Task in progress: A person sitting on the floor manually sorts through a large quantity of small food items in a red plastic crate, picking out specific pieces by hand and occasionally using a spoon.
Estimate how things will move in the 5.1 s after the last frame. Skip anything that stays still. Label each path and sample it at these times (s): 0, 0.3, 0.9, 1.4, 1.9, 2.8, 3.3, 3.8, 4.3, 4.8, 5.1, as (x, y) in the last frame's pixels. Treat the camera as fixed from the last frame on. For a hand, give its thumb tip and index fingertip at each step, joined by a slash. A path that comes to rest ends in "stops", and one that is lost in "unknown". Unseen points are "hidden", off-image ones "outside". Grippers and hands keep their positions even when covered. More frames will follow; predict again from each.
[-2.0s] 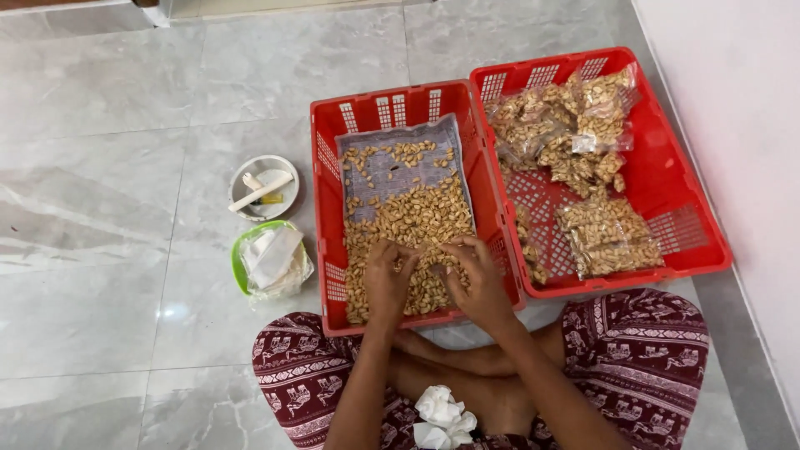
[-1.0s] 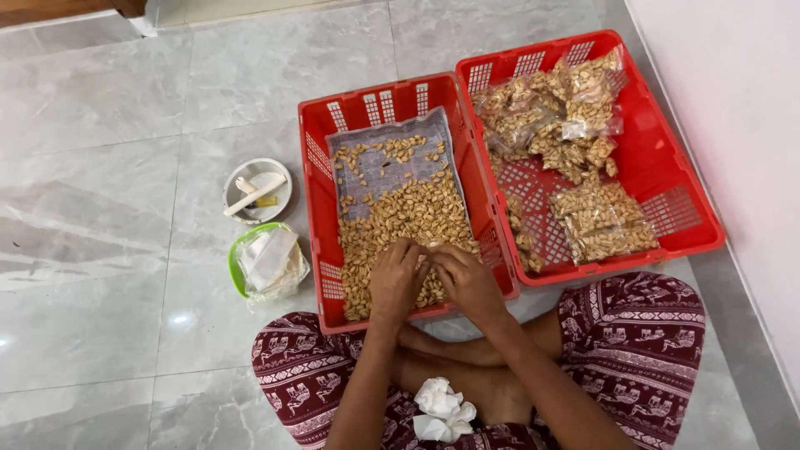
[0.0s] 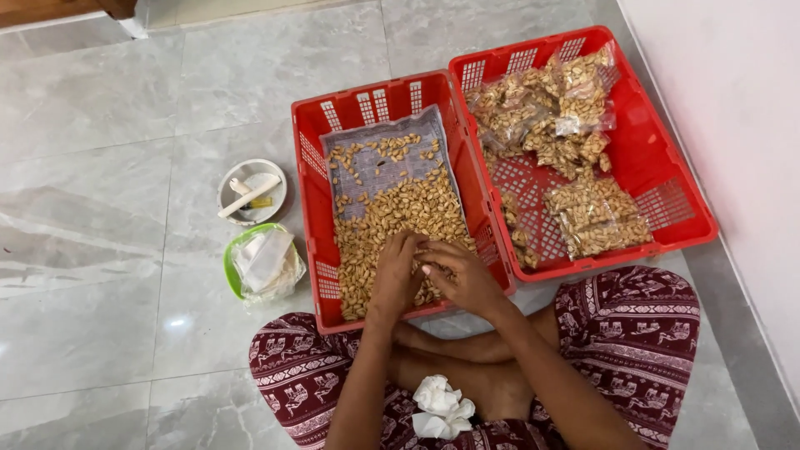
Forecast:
metal spoon: hidden hidden hidden (434, 227) (443, 274) (470, 253) (446, 247) (426, 230) (418, 245) (432, 229) (436, 218)
small clear plastic bag: (419, 255) (419, 256) (399, 258) (394, 256) (394, 257) (393, 259) (398, 259) (407, 258) stops
left hand: (425, 268)/(426, 240) (423, 269)/(424, 242) (418, 254)/(409, 238) (416, 249)/(406, 234) (414, 250)/(407, 236) (413, 250)/(405, 236) (415, 257)/(407, 240) (426, 263)/(417, 235) (426, 268)/(421, 245) (424, 270)/(419, 245) (418, 264)/(414, 245)
right hand: (424, 270)/(417, 258) (429, 271)/(422, 256) (431, 289)/(431, 273) (456, 253)/(447, 235) (454, 281)/(442, 273) (482, 267)/(477, 254) (467, 257)/(460, 247) (436, 226)/(430, 221) (425, 228)/(416, 227) (444, 215)/(431, 214) (470, 202)/(457, 201)

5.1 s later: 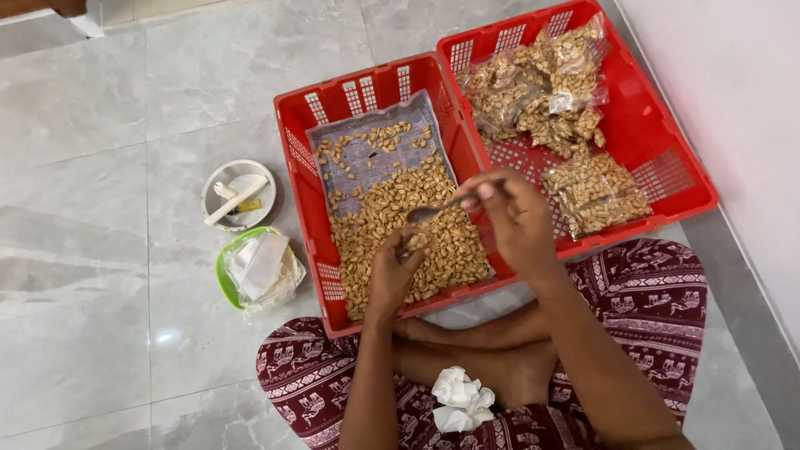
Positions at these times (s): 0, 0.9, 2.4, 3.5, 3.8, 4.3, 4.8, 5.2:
metal spoon: (446, 205) (435, 245) (457, 199) (435, 233) (432, 234) (440, 233) (444, 250) (446, 262)
small clear plastic bag: (412, 246) (394, 244) (417, 250) (413, 246) (411, 247) (403, 233) (416, 238) (421, 240)
left hand: (423, 253)/(417, 235) (409, 243)/(396, 224) (436, 265)/(426, 249) (423, 254)/(417, 235) (421, 252)/(414, 233) (412, 241)/(398, 219) (416, 243)/(415, 240) (419, 245)/(415, 240)
right hand: (481, 186)/(466, 186) (440, 234)/(435, 241) (480, 176)/(466, 169) (446, 220)/(431, 220) (456, 214)/(440, 214) (466, 235)/(457, 233) (435, 257)/(437, 233) (428, 242)/(429, 239)

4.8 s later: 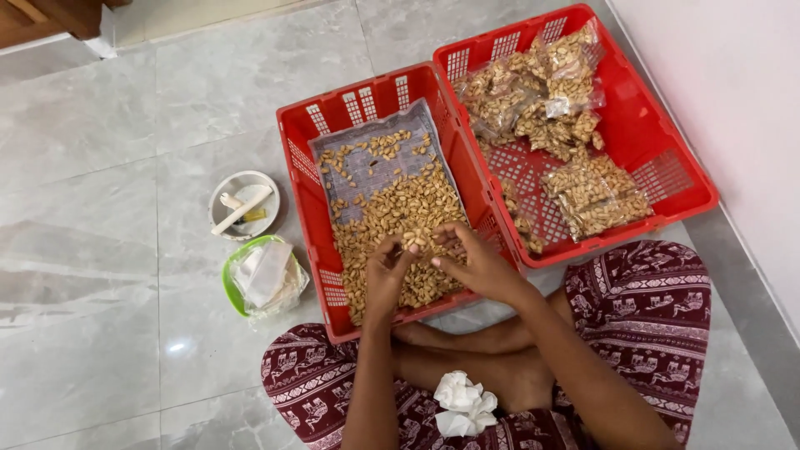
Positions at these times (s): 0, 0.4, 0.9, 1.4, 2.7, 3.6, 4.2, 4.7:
small clear plastic bag: (416, 243) (421, 245) (426, 244) (425, 246) (430, 259) (426, 257) stops
right hand: (434, 261)/(437, 237) (428, 246)/(430, 243) (431, 251)/(430, 248) (432, 250)/(438, 253) (429, 245)/(430, 239) (430, 248)/(431, 232) (427, 248)/(428, 247) (424, 247)/(422, 247)

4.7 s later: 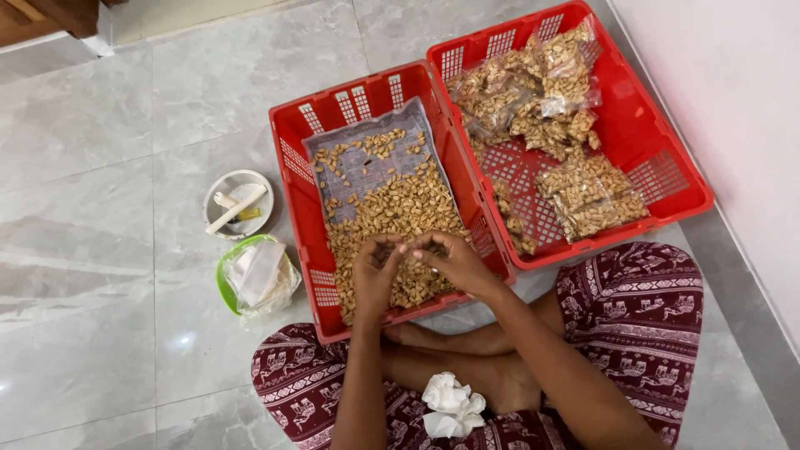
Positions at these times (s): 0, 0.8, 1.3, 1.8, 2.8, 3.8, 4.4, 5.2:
left hand: (402, 246)/(399, 238) (403, 248)/(407, 250) (410, 249)/(404, 252) (409, 248)/(406, 244) (411, 249)/(402, 251) (413, 252)/(408, 253) stops
right hand: (413, 251)/(411, 251) (418, 245)/(418, 241) (412, 261)/(412, 229) (415, 263)/(406, 242) (408, 260)/(405, 246) (418, 246)/(418, 244) (417, 252)/(418, 226) (416, 257)/(415, 274)

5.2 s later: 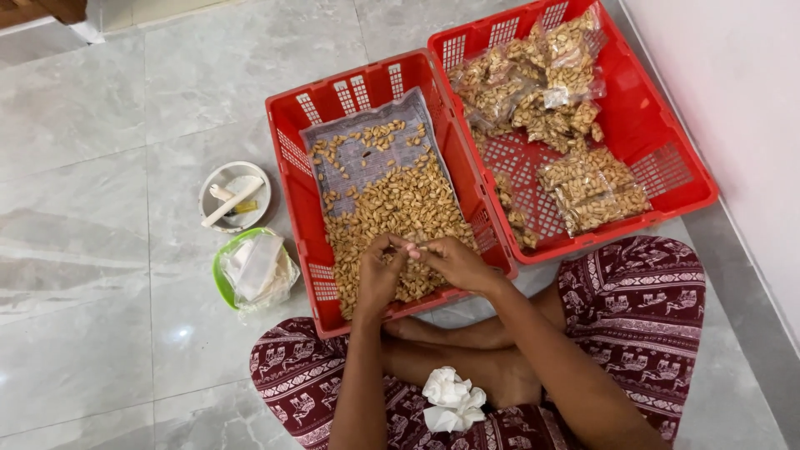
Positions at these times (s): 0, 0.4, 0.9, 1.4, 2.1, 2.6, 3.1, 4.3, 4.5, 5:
left hand: (415, 246)/(415, 249) (415, 245)/(413, 249) (407, 242)/(404, 246) (396, 234)/(397, 245) (404, 240)/(407, 239) (403, 241)/(403, 243) (406, 242)/(408, 244) (415, 247)/(415, 251) (413, 245)/(413, 248) (399, 240)/(403, 238)
right hand: (416, 251)/(415, 268) (410, 265)/(426, 280) (406, 273)/(423, 269) (412, 266)/(406, 230) (414, 263)/(410, 245) (411, 266)/(418, 272) (420, 244)/(420, 239) (424, 244)/(426, 224) (420, 242)/(420, 231) (417, 244)/(415, 234)

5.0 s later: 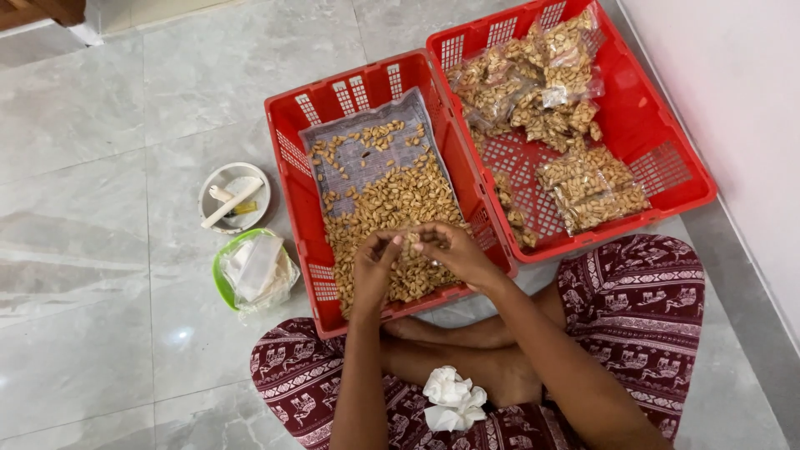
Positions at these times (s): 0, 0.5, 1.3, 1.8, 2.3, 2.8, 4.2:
small clear plastic bag: (411, 243) (410, 247) (417, 244) (419, 245) (424, 239) (423, 247) (524, 129)
left hand: (398, 240)/(402, 239) (396, 240)/(400, 238) (418, 252)/(414, 241) (404, 235)/(417, 235) (417, 251)/(414, 234) (428, 260)/(424, 248) (415, 239)/(414, 224)
right hand: (416, 245)/(414, 234) (411, 257)/(416, 261) (420, 238)/(420, 232) (433, 227)/(423, 228) (453, 219)/(422, 212) (422, 238)/(418, 233) (531, 125)/(528, 128)

